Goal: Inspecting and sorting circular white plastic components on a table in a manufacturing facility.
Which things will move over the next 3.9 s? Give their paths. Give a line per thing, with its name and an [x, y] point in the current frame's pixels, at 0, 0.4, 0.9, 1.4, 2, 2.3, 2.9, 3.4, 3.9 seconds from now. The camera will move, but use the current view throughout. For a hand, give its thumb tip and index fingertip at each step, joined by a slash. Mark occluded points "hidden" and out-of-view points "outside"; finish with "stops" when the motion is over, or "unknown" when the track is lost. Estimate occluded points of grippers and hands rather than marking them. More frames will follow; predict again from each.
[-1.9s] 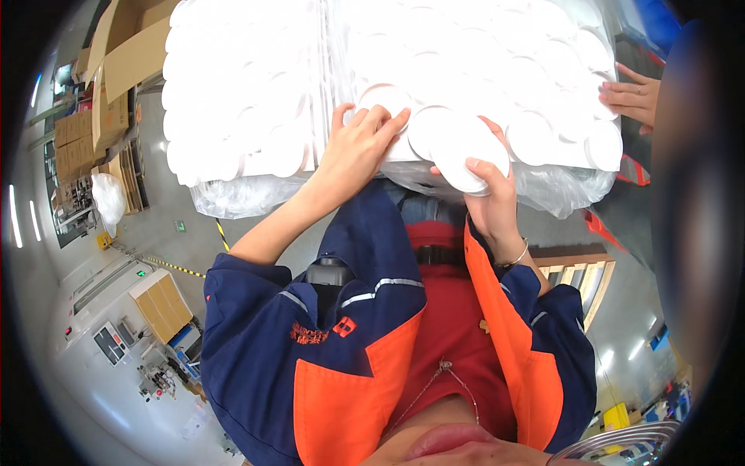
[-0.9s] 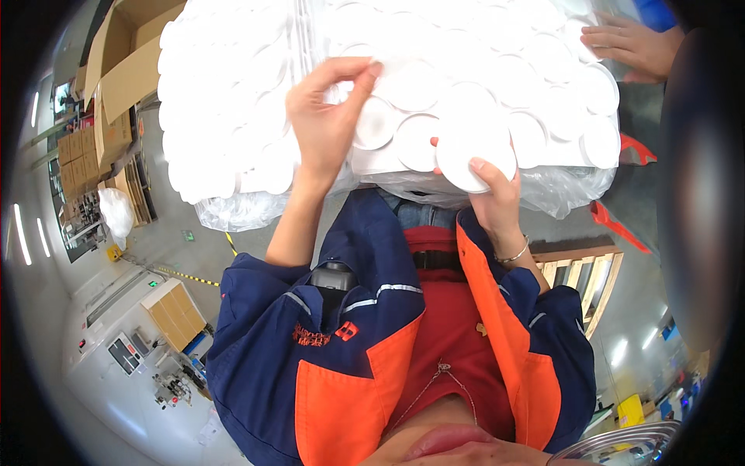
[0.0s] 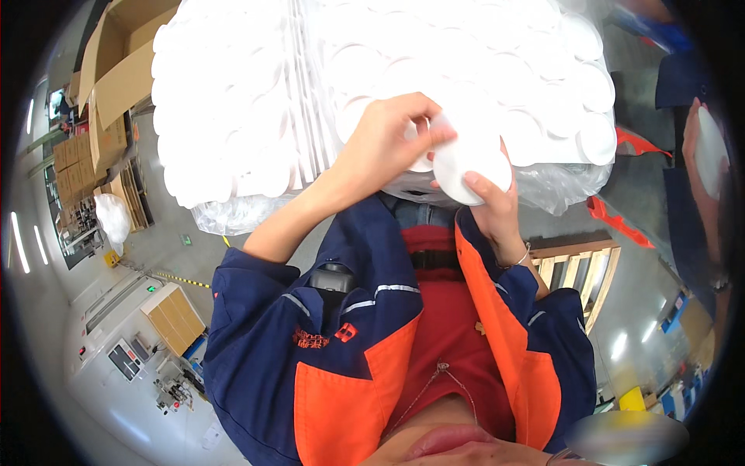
stack of white discs: [473, 168] [512, 185] [508, 178] [508, 174] [467, 158] [439, 145] [449, 142] [444, 134] [467, 120]
thin white disc: hidden hidden hidden hidden hidden hidden hidden [352, 70] [397, 33]
left hand: [441, 132]/[444, 125] [451, 132]/[475, 116] [456, 175]/[470, 137] [414, 157]/[447, 131] [431, 143]/[434, 124] [395, 120]/[392, 108] [355, 89]/[354, 86] [373, 79]/[367, 51] [375, 34]/[375, 30]
right hand: [468, 174]/[464, 132] [515, 192]/[516, 146] [509, 181]/[510, 138] [510, 178]/[510, 131] [461, 162]/[455, 121] [432, 147]/[425, 116] [446, 145]/[441, 105] [439, 137]/[434, 94] [468, 120]/[464, 73]

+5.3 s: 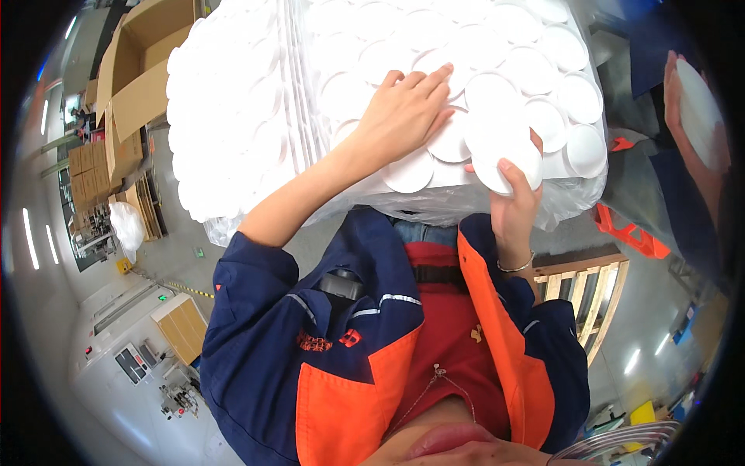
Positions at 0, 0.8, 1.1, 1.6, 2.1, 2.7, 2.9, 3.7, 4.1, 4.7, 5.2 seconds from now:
stack of white discs: [506, 161] [501, 157] [501, 158] [558, 189] [549, 185] [549, 189] [563, 195] [554, 184] [528, 152] [499, 118] [482, 109]
thin white disc: hidden hidden hidden [494, 97] [490, 94] [543, 147] hidden hidden hidden hidden hidden
thin white disc: hidden hidden hidden hidden hidden hidden hidden hidden [478, 44] [486, 99] hidden
left hand: [446, 114]/[444, 94] [412, 89]/[411, 64] [420, 85]/[409, 61] [479, 111]/[477, 107] [490, 135]/[503, 114] [521, 123]/[520, 119] [528, 111]/[545, 110] [542, 158]/[544, 145] [475, 71]/[478, 65] [463, 67]/[463, 62] [442, 52]/[437, 43]
right hand: [503, 159]/[517, 121] [498, 160]/[512, 118] [497, 162]/[511, 120] [559, 188]/[572, 155] [549, 187]/[559, 147] [546, 182]/[556, 152] [566, 196]/[580, 172] [556, 180]/[574, 156] [533, 159]/[533, 106] [493, 115]/[503, 81] [479, 113]/[485, 72]

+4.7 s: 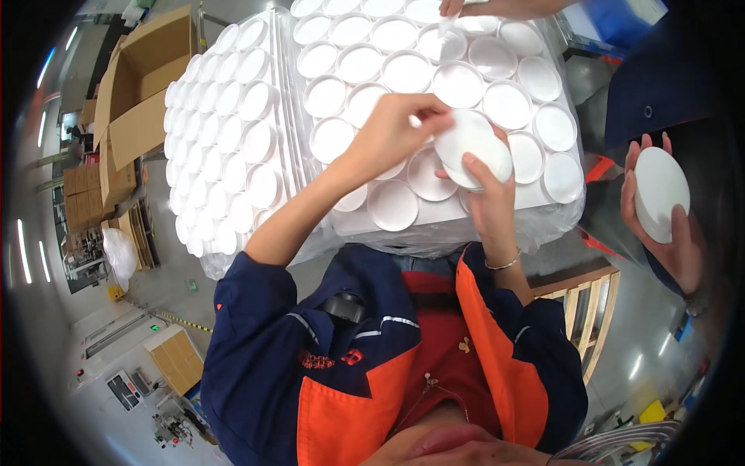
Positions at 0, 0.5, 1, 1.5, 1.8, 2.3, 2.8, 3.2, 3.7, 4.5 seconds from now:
stack of white discs: [477, 156] [461, 150] [438, 141] [440, 143] [421, 155] [437, 152] [431, 150] [417, 151] [408, 141] [412, 135]
thin white disc: hidden [405, 73] [352, 47] hidden hidden hidden hidden hidden hidden hidden
thin white disc: hidden hidden hidden [361, 65] [398, 139] hidden hidden hidden hidden hidden
left hand: [443, 111]/[443, 106] [424, 96]/[419, 87] [348, 56]/[351, 52] [376, 89]/[373, 68] [383, 131]/[384, 125] [336, 119]/[338, 104] [344, 127]/[335, 106] [342, 105]/[335, 83] [295, 59]/[295, 54] [351, 73]/[353, 68]
right hand: [471, 155]/[481, 120] [458, 155]/[464, 114] [433, 142]/[442, 107] [435, 142]/[445, 108] [407, 152]/[415, 117] [432, 149]/[437, 113] [427, 148]/[430, 113] [410, 151]/[410, 116] [402, 141]/[403, 104] [401, 128]/[406, 98]

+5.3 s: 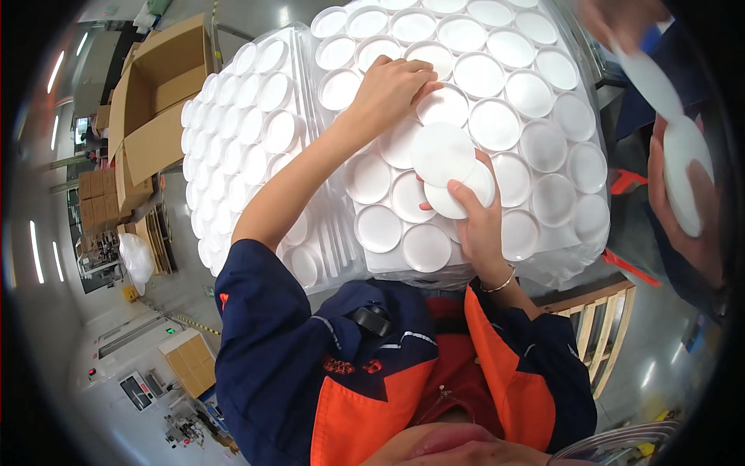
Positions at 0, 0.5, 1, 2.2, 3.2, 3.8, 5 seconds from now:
stack of white discs: [459, 189] [474, 178] [455, 178] [446, 181] [461, 181] [459, 182] [610, 199]
thin white disc: [443, 153] [464, 144] hidden hidden hidden hidden hidden
thin white disc: hidden hidden hidden [341, 54] [441, 158] [445, 165] hidden
left hand: [432, 86]/[432, 76] [447, 99]/[446, 86] [388, 71]/[386, 65] [341, 55]/[337, 52] [410, 140]/[405, 143] [344, 53]/[334, 51] [348, 105]/[344, 72]
right hand: [451, 181]/[455, 145] [462, 170]/[471, 137] [450, 180]/[452, 135] [436, 173]/[433, 140] [456, 165]/[456, 130] [457, 171]/[458, 138] [587, 216]/[598, 171]

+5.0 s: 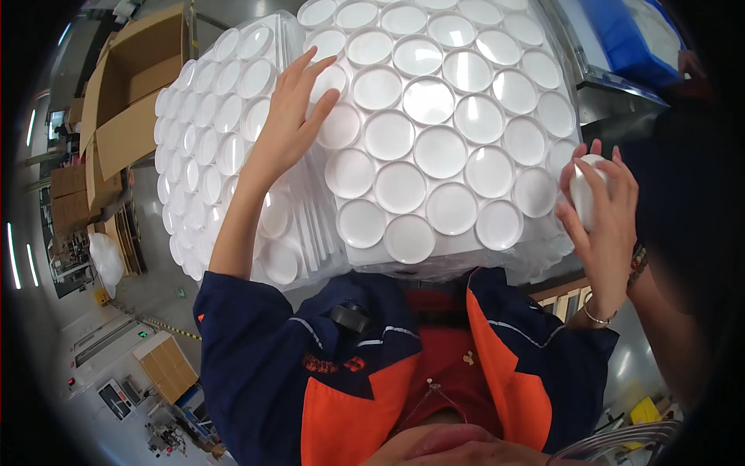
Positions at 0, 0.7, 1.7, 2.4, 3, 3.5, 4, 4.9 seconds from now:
sheet of round white plastic lids: [435, 107] [435, 107] [445, 108] [452, 114] [445, 107] [442, 120] [398, 149] [255, 173]
left hand: [335, 94]/[333, 60] [332, 170]/[315, 148] outside/[289, 8] [281, 5]/[279, 10] outside outside outside [128, 115]/[131, 118]
right hand: [568, 208]/[579, 165] [613, 208]/[613, 194] [577, 231]/[578, 233] [581, 225]/[582, 228] [607, 226]/[605, 235] [614, 221]/[613, 230] [620, 200]/[615, 203] [365, 253]/[374, 254]

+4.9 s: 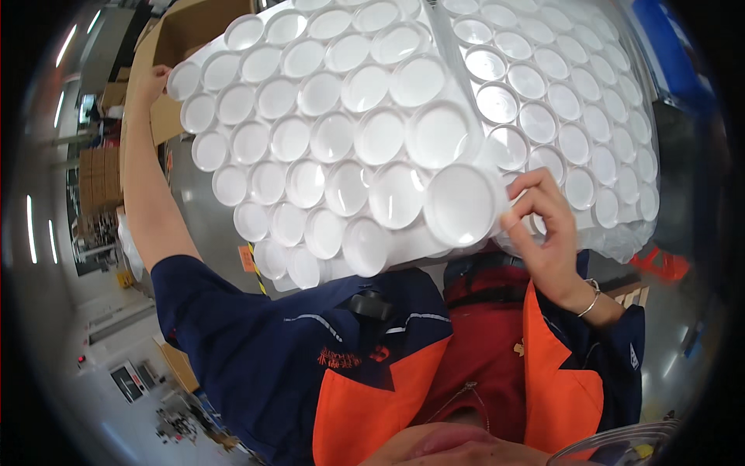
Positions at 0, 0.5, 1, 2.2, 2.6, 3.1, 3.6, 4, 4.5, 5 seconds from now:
sheet of round white plastic lids: [332, 130] [334, 129] [336, 125] [353, 131] [352, 111] [364, 114] [353, 140] [326, 130] stops
left hand: [169, 72]/[172, 76] [195, 49]/[196, 53] [214, 52]/[220, 55] [258, 256]/[252, 234] [270, 243]/[259, 232] [272, 244]/[261, 237] [394, 231]/[338, 208] [429, 153]/[397, 117] [423, 137]/[393, 106] [240, 228]/[220, 223]
right hand: [505, 219]/[515, 221] [454, 265]/[466, 265] [452, 263]/[463, 263] [437, 85]/[440, 94] [436, 64]/[437, 71] [438, 61]/[440, 72] [434, 73]/[434, 81] [434, 87]/[427, 83] [481, 117]/[462, 93] [696, 139]/[697, 91]

